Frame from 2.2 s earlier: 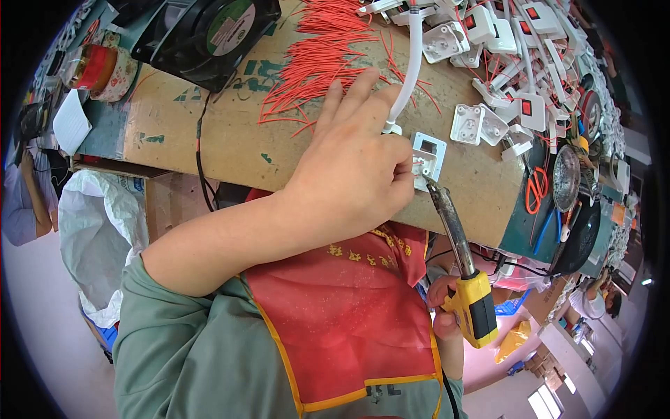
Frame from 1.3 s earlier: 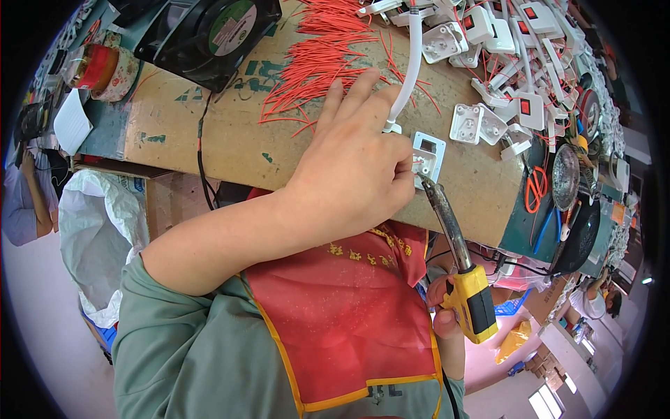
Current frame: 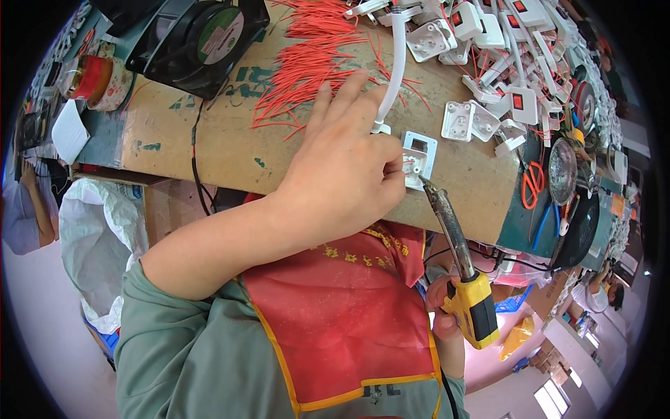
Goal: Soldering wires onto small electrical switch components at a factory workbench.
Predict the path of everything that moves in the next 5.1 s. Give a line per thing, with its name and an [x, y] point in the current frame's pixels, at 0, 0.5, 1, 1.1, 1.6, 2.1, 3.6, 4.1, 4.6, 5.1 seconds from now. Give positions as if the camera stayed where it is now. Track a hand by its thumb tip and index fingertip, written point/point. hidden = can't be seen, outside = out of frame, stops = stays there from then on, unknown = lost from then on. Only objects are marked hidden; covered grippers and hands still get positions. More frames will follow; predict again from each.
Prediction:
yellow soldering gun: [469, 301] [486, 296] [561, 259] [561, 256] [519, 213] [515, 212] [513, 211] [528, 219] stops
white switch assembly with tube and wired base: [382, 130] [375, 132] [366, 133] [370, 131] [363, 130] [361, 141] [348, 147] [79, 250] hidden hidden
white square switch base: [457, 120] [457, 120] [457, 120] [457, 120] [457, 120] [457, 120] [457, 120] [457, 120] [457, 120] [404, 158]
left hand: [388, 168]/[379, 166] [387, 175]/[379, 169] [374, 171]/[370, 169] [378, 171]/[374, 168] [376, 172]/[374, 165] [369, 175]/[386, 140] [355, 192]/[386, 138] [93, 258]/[74, 244] [412, 132]/[445, 119] [404, 142]/[407, 134]
right hand: [440, 322]/[444, 301] [461, 316]/[465, 285] [544, 261]/[549, 244] [540, 269]/[544, 237] [500, 248]/[485, 192] [490, 251]/[494, 196] [489, 249]/[480, 192] [510, 250]/[500, 201] [515, 243]/[505, 195] [510, 247]/[499, 195]

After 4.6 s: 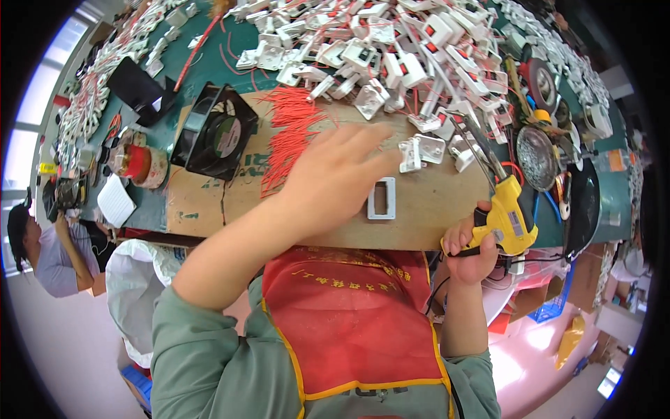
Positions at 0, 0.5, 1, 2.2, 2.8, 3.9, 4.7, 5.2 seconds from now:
yellow soldering gun: [508, 207] [504, 211] [500, 217] [489, 212] [487, 215] [476, 216] [480, 211] [492, 206]
white square switch base: [410, 155] [368, 196] stops
white switch housing with tube: hidden hidden hidden hidden hidden hidden outside [321, 214]
left hand: [369, 176]/[388, 158] [364, 185]/[367, 178] [370, 195]/[371, 186] [337, 142]/[334, 136] [374, 49]/[370, 45] outside outside [326, 241]/[330, 190]
right hand: [493, 239]/[478, 200] [487, 243]/[471, 202] [482, 249]/[471, 207] [474, 247]/[461, 204] [470, 247]/[459, 207] [459, 251]/[449, 210] [464, 245]/[453, 205] [475, 239]/[462, 199]

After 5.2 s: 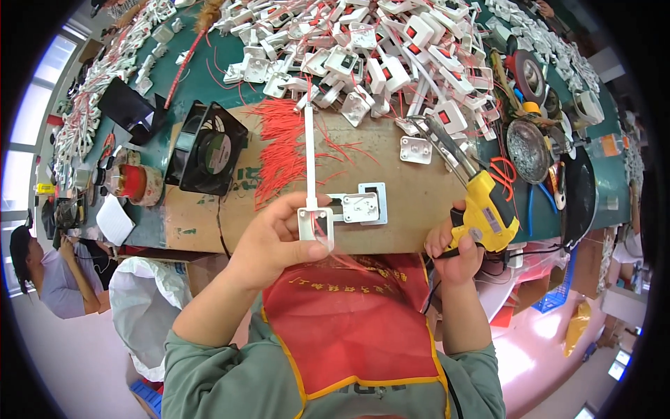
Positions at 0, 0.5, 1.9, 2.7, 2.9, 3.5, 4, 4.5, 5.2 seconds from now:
yellow soldering gun: [485, 205] [490, 207] [491, 210] [473, 269] [474, 264] [477, 262] [476, 258] [477, 258] [487, 262]
white switch housing with tube: [315, 224] [335, 201] [328, 200] [323, 196] stops
left hand: [320, 251]/[322, 200] [333, 219]/[329, 191] [328, 243]/[335, 231] [354, 221]/[359, 212] stops
right hand: [469, 239]/[454, 200] [471, 238]/[460, 201] [475, 242]/[460, 202] [463, 312]/[446, 265] [466, 305]/[447, 265] [468, 303]/[453, 272] [468, 296]/[455, 272] [467, 298]/[454, 271] [477, 305]/[456, 260]

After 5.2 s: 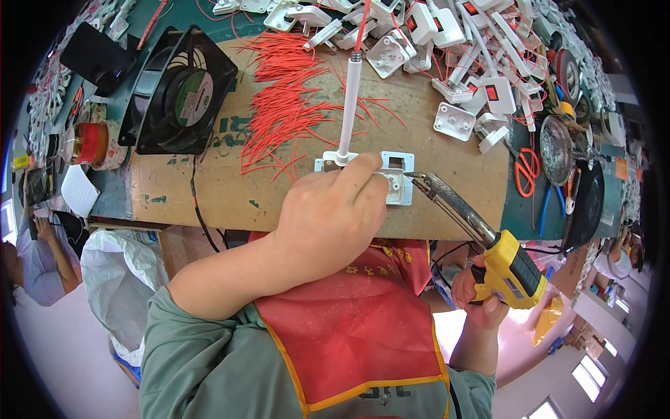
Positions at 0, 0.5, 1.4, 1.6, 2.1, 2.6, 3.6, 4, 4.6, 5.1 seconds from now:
yellow soldering gun: [508, 264] [508, 267] [508, 267] [507, 267] [501, 270] [470, 265] [480, 266] [490, 266] stops
right hand: [493, 310]/[473, 253] [493, 310]/[475, 254] [496, 310]/[475, 255] [494, 311]/[471, 256] [485, 317]/[465, 254] [454, 317]/[436, 258] [464, 313]/[442, 250] [472, 313]/[448, 252] [478, 313]/[454, 252] [477, 313]/[456, 251]

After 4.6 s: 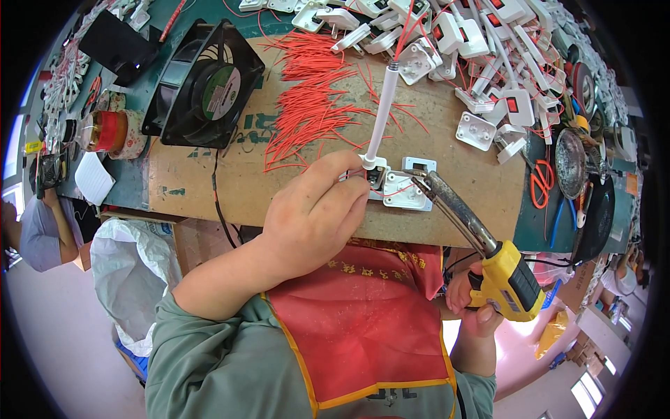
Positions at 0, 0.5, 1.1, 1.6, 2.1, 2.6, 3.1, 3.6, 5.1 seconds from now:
yellow soldering gun: [507, 274] [508, 276] [507, 275] [492, 279] [481, 279] [477, 276] [477, 275] [489, 280] [491, 298]
short red wire: hidden hidden hidden [342, 170] [361, 183] [362, 186] [361, 185] [364, 186] [406, 196]
left hand: [358, 193]/[365, 185] [362, 221]/[379, 197] [328, 180]/[327, 168] [321, 179]/[322, 170] [353, 199]/[358, 195] [356, 197]/[360, 192] [355, 196]/[360, 193] [355, 197]/[360, 193] [392, 199]/[387, 192]
right hand: [490, 320]/[469, 260] [489, 320]/[471, 258] [490, 318]/[474, 258] [476, 321]/[458, 263] [463, 325]/[450, 265] [458, 322]/[445, 273] [454, 318]/[442, 280] [469, 322]/[454, 264] [466, 329]/[464, 293]

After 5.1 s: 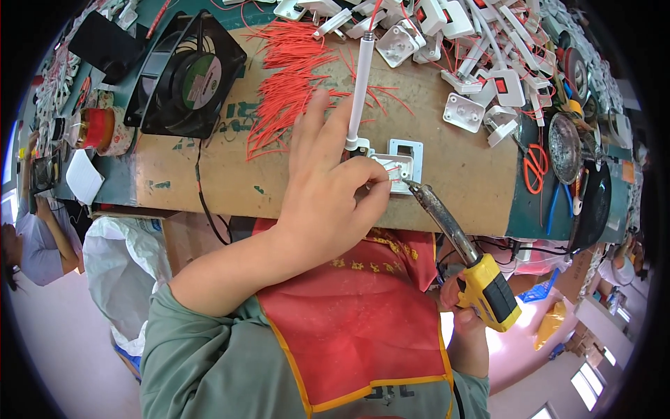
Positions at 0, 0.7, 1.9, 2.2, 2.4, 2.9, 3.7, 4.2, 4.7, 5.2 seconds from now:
yellow soldering gun: [486, 286] [481, 286] [481, 287] [482, 287] [481, 285] [485, 289] [574, 235] [533, 207] [532, 187] [537, 194]
white square switch base: [394, 173] [394, 173] [394, 173] [394, 173] [394, 173] [394, 173] [394, 173] [394, 173] [362, 188] hidden
white switch housing with tube: [357, 150] [357, 150] [357, 150] [357, 150] [357, 150] [357, 150] [357, 150] [354, 161] [293, 186] [117, 284]
short red wire: [392, 179] [392, 178] hidden hidden hidden [394, 179] [387, 178] [383, 179] [360, 199] hidden
left hand: [376, 183]/[371, 175] [372, 179]/[369, 177] [374, 179]/[371, 177] [374, 180]/[371, 178] [374, 179]/[370, 178] [373, 178]/[370, 176] [366, 183]/[363, 181] [373, 183]/[377, 156] [340, 209]/[340, 168] [125, 288]/[108, 282]
right hand: [461, 319]/[458, 282] [454, 313]/[451, 295] [454, 314]/[449, 294] [454, 315]/[450, 293] [455, 315]/[450, 291] [456, 327]/[461, 265] [554, 242]/[557, 224] [518, 246]/[496, 190] [522, 222]/[498, 176] [526, 226]/[502, 177]

